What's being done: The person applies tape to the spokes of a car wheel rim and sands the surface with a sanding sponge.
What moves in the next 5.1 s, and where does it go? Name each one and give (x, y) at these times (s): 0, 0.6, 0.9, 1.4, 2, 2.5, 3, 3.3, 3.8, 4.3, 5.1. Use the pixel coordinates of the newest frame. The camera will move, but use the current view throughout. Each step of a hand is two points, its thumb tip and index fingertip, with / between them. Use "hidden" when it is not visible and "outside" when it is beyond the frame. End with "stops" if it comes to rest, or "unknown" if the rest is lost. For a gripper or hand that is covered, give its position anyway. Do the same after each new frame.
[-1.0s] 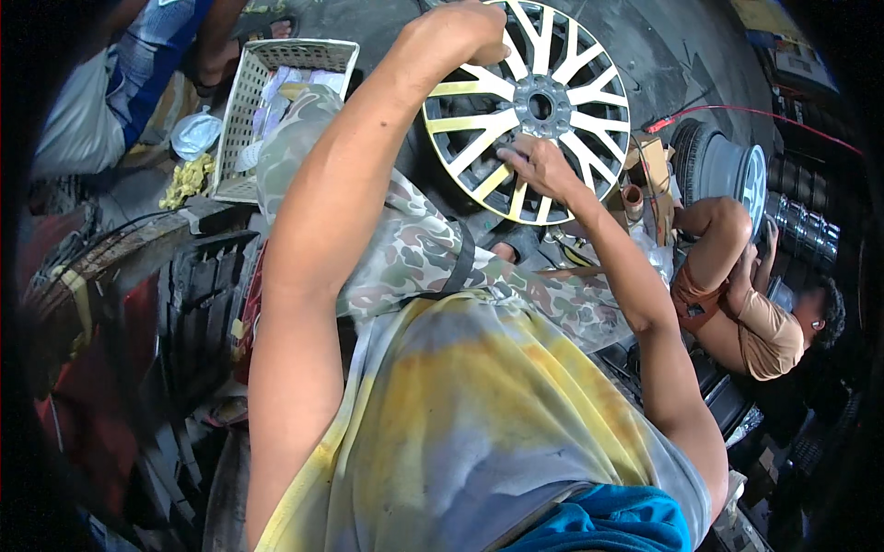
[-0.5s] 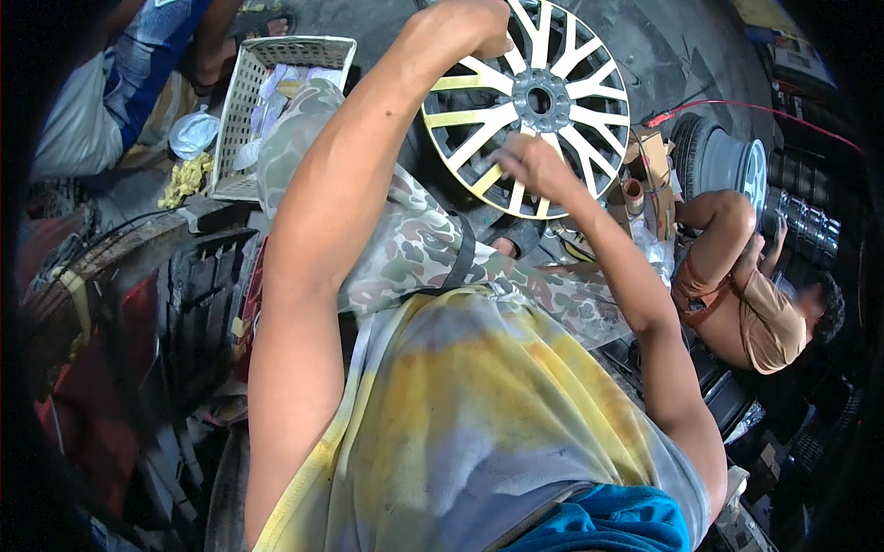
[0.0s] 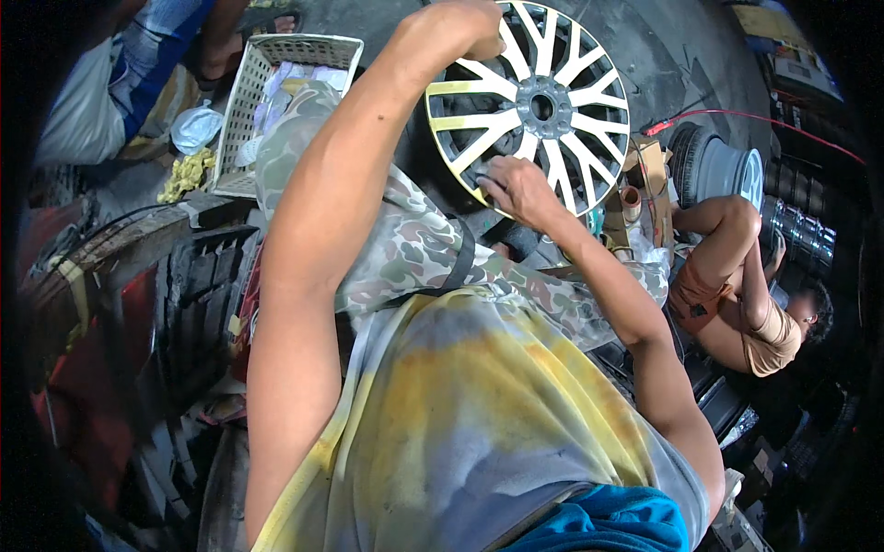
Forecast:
purple sanding sponge: (485, 178) (495, 171) (493, 177) (508, 169) (480, 182) (519, 127) (524, 143) (524, 147) (551, 178) (562, 197) (577, 178)
left hand: (499, 42)/(480, 35) (495, 40)/(481, 34) (496, 40)/(482, 34) (499, 42)/(479, 35) (498, 40)/(481, 31) (491, 40)/(472, 33) (490, 45)/(468, 36) (487, 48)/(467, 37) (486, 50)/(469, 36) (489, 177)/(490, 108) (490, 155)/(477, 116)
right hand: (495, 170)/(503, 168) (502, 168)/(508, 168) (499, 175)/(503, 173) (500, 168)/(507, 169) (484, 186)/(492, 183) (520, 140)/(525, 134) (525, 150)/(524, 142) (525, 153)/(525, 143) (540, 182)/(536, 180) (548, 189)/(545, 184) (564, 171)/(566, 168)

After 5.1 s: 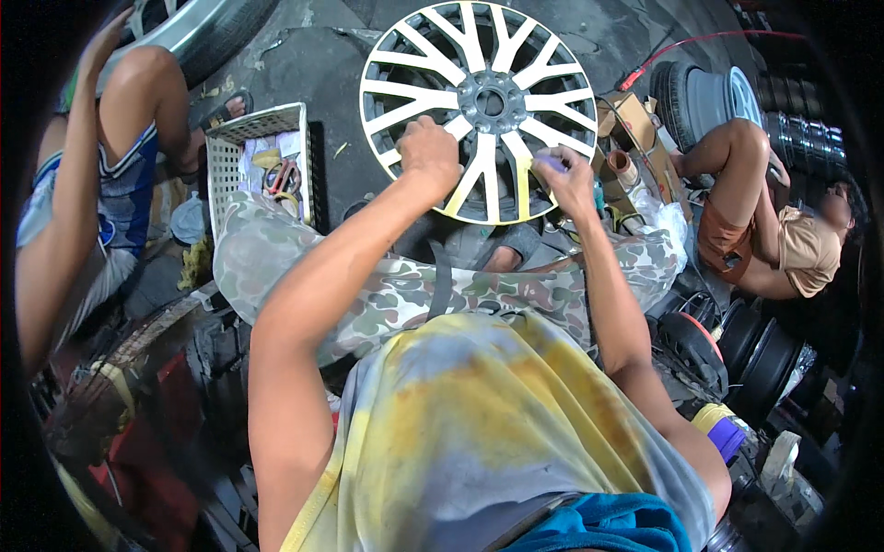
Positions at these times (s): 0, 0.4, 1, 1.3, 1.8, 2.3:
purple sanding sponge: (551, 163) (563, 132) (556, 151) (564, 152) (448, 151) (450, 147)
left hand: (455, 169)/(431, 136) (400, 136)/(380, 134) (372, 95)/(365, 102) (404, 71)/(390, 70) (360, 2)/(347, 16) (382, 13)/(369, 21)
right hand: (535, 161)/(538, 156) (559, 124)/(558, 119) (549, 143)/(554, 141) (552, 143)/(556, 141) (448, 156)/(447, 144) (449, 156)/(455, 152)

